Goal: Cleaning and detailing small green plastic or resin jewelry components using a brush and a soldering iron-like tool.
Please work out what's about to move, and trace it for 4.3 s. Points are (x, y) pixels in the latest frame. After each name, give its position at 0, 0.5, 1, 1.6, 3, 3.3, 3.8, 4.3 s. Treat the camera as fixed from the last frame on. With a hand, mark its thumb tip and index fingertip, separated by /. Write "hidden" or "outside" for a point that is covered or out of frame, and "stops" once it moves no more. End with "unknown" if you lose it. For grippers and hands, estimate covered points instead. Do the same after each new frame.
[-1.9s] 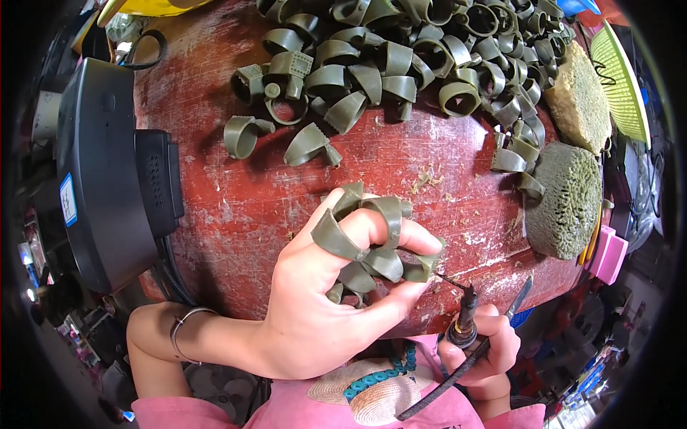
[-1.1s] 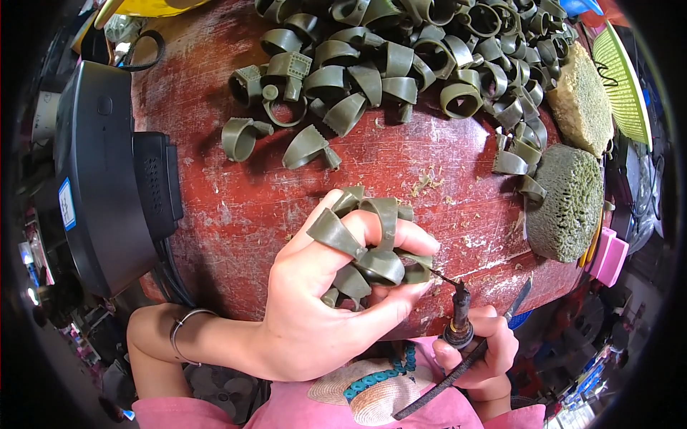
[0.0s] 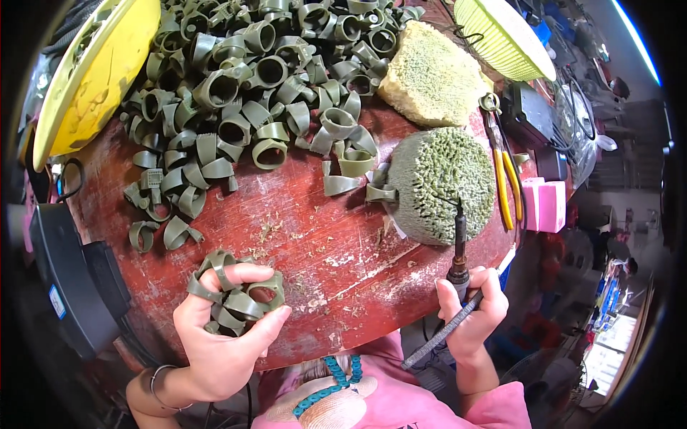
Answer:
black soldering iron: (459, 255) (372, 320) (370, 313) (371, 314) (487, 249) (485, 246) (416, 284) (411, 308)
flat metal scraping blade: (456, 320) (405, 357) (400, 355) (401, 355) (481, 318) (481, 313) (407, 364) (399, 362)
bunch of green resin rings: (234, 295) (254, 291) (255, 290) (256, 291) (243, 294) (248, 299) (257, 301) (259, 305)
left hand: (282, 313)/(261, 273) (298, 311)/(278, 275) (293, 315)/(281, 275) (295, 315)/(282, 275) (301, 328)/(274, 277) (300, 332)/(274, 283) (307, 331)/(295, 289) (301, 323)/(295, 283)
right hand: (433, 287)/(464, 290) (354, 354)/(385, 330) (350, 350)/(380, 327) (353, 351)/(382, 328) (468, 280)/(478, 286) (468, 273)/(477, 283) (372, 336)/(393, 294) (342, 366)/(364, 313)

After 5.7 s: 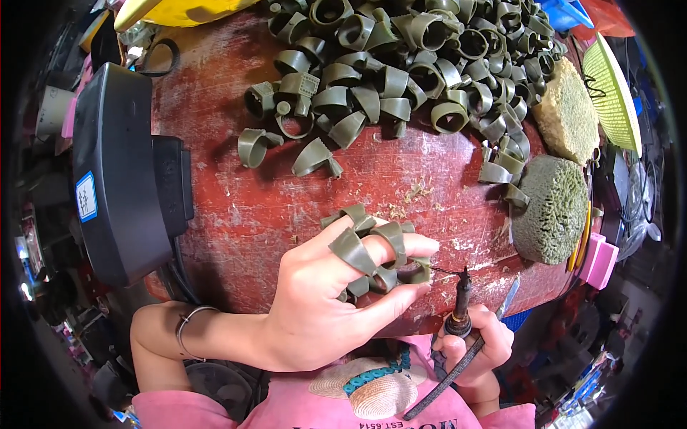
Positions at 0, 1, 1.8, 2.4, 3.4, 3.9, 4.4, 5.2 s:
black soldering iron: (462, 305) (457, 304) (460, 303) (462, 304) (461, 305) (486, 305) (542, 302) (552, 318)
flat metal scraping blade: (471, 353) (470, 352) (471, 351) (472, 351) (471, 353) (482, 351) (498, 353) (503, 357)
bunch of green resin rings: (372, 254) (371, 254) (372, 253) (371, 254) (371, 255) (373, 257) (387, 286) (389, 286)
left hand: (409, 285)/(428, 245) (406, 286)/(427, 243) (402, 288)/(416, 246) (409, 285)/(427, 243) (406, 290)/(421, 247) (409, 288)/(426, 246) (415, 326)/(441, 275) (423, 327)/(455, 273)
right hand: (427, 341)/(453, 317) (425, 340)/(451, 318) (426, 339)/(452, 317) (428, 339)/(453, 318) (429, 341)/(451, 319) (464, 347)/(472, 312) (443, 316)/(459, 283) (449, 329)/(475, 301)

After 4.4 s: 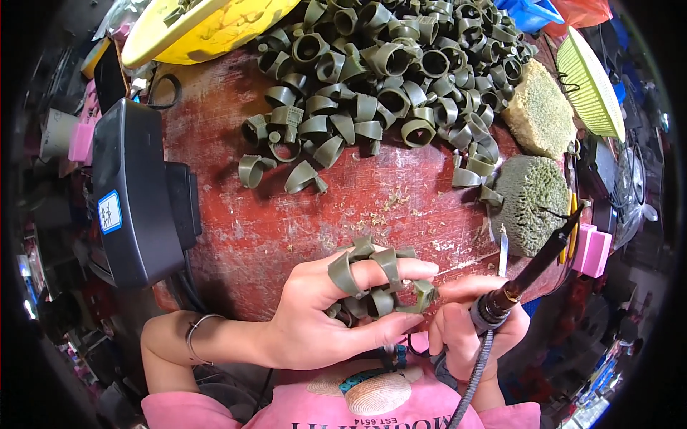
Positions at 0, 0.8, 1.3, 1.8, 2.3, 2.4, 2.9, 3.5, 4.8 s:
black soldering iron: (517, 287) (527, 300) (525, 295) (593, 247) (572, 125) (572, 131) (572, 161) stops
flat metal scraping blade: (486, 343) (490, 346) (489, 340) (567, 316) (568, 153) (571, 162) (532, 209) (518, 297) (514, 294)
bunch of green resin rings: (372, 284) (374, 283) (370, 281) (352, 279) (349, 266) (351, 261) (337, 252) (349, 250) (331, 235)
green resin ring: (491, 196) (491, 196) (491, 196) (491, 196) (491, 196) (491, 196) (493, 194) (408, 252) (386, 252)
left hand: (402, 319)/(420, 271) (408, 320)/(431, 268) (406, 319)/(429, 266) (381, 306)/(395, 264) (391, 301)/(394, 249) (388, 294)/(393, 240) (373, 270)/(391, 226) (400, 289)/(410, 226) (380, 283)/(385, 237)
right hand: (430, 311)/(442, 280) (435, 322)/(457, 294) (435, 319)/(457, 292) (559, 243)/(558, 227) (567, 122)/(568, 145) (568, 127)/(567, 146) (504, 209)/(517, 187) (433, 290)/(449, 231) (447, 302)/(456, 265)

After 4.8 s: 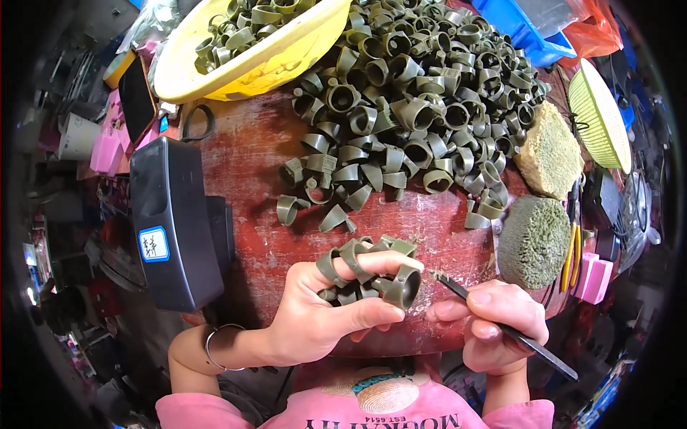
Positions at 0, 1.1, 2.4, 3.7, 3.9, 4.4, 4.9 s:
flat metal scraping blade: (505, 325) (502, 315) (486, 324) (512, 329) (511, 340) (510, 332) (573, 278)
bunch of green resin rings: (356, 272) (360, 278) (355, 287) (338, 279) (339, 280) stops
green resin ring: (403, 287) (412, 295) (410, 300) (403, 296) (406, 298) stops
left hand: (397, 314)/(402, 274) (406, 318)/(410, 277) (409, 329)/(410, 282) (393, 324)/(388, 279) (394, 324)/(390, 280) (399, 325)/(393, 280) (404, 324)/(397, 284)
right hand: (450, 329)/(459, 302) (454, 330)/(457, 298) (451, 306)/(450, 275) (502, 341)/(483, 295) (503, 350)/(484, 310) (506, 334)/(483, 307) (572, 244)/(548, 214)

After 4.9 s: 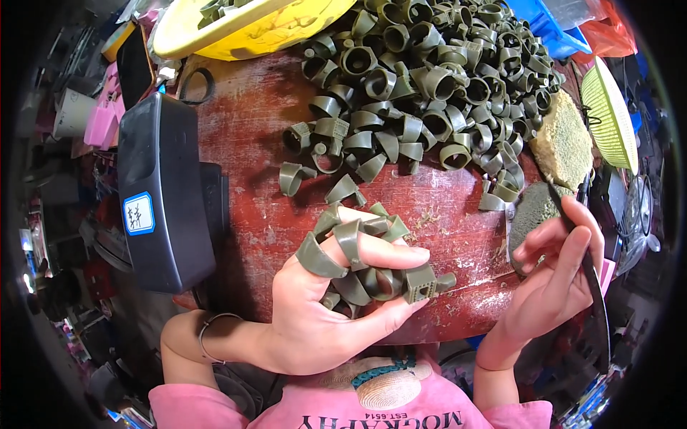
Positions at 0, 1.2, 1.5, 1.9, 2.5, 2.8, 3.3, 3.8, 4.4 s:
flat metal scraping blade: (589, 268) (476, 283) (505, 315) (518, 338) (510, 338) (497, 343) (501, 342) (500, 343) (483, 322)
bunch of green resin rings: (352, 260) (379, 255) (376, 256) (367, 256) (368, 257) (363, 252) (364, 253) (362, 257) (363, 265)
green resin ring: (492, 202) (433, 275) (430, 269) (422, 278) (420, 279) (414, 266) (417, 267) (416, 270) (423, 285)
left hand: (416, 310)/(413, 264) (421, 278)/(423, 245) (424, 300)/(434, 251) (424, 317)/(422, 245) (416, 320)/(414, 250) (408, 302)/(408, 250) (422, 300)/(415, 258) (416, 302)/(408, 259) (418, 324)/(422, 264)
right hand: (590, 233)/(566, 201) (460, 279)/(459, 245) (472, 286)/(492, 250) (468, 351)/(456, 315) (437, 341)/(448, 306) (427, 331)/(444, 297) (451, 317)/(468, 298) (458, 338)/(466, 303) (431, 304)/(450, 278)

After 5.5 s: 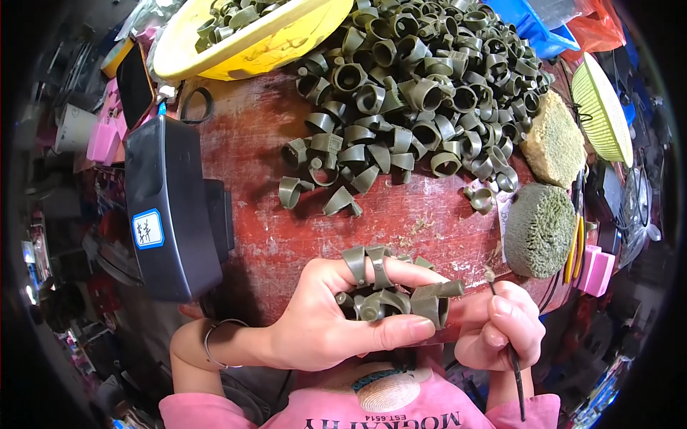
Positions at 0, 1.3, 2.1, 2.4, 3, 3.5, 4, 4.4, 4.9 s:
flat metal scraping blade: (509, 343) (483, 311) (481, 310) (483, 308) (512, 263) (482, 267) (495, 295) (516, 305) (556, 325)
bunch of green resin rings: (372, 287) (352, 272) (351, 271) (351, 270) (381, 275) (368, 276) outside outside outside
green resin ring: (433, 302) (423, 292) (423, 291) (424, 290) (411, 294) hidden hidden hidden hidden
green resin ring: (481, 198) (481, 198) (481, 198) (481, 198) (484, 202) (468, 201) (467, 233) (482, 251) (440, 265)
left hand: (426, 330)/(439, 284) (405, 309)/(421, 267) (408, 311)/(419, 268) (412, 311)/(416, 269) (404, 319)/(412, 253) (405, 299)/(414, 285) outside (386, 142)/(393, 31) (437, 291)/(457, 221)
right hand: (458, 329)/(485, 311) (437, 303)/(444, 267) (437, 301)/(444, 269) (436, 300)/(444, 268) (494, 209)/(513, 195) (466, 217)/(488, 213) (471, 245)/(491, 234) (486, 261)/(507, 247) (518, 305)/(517, 252)

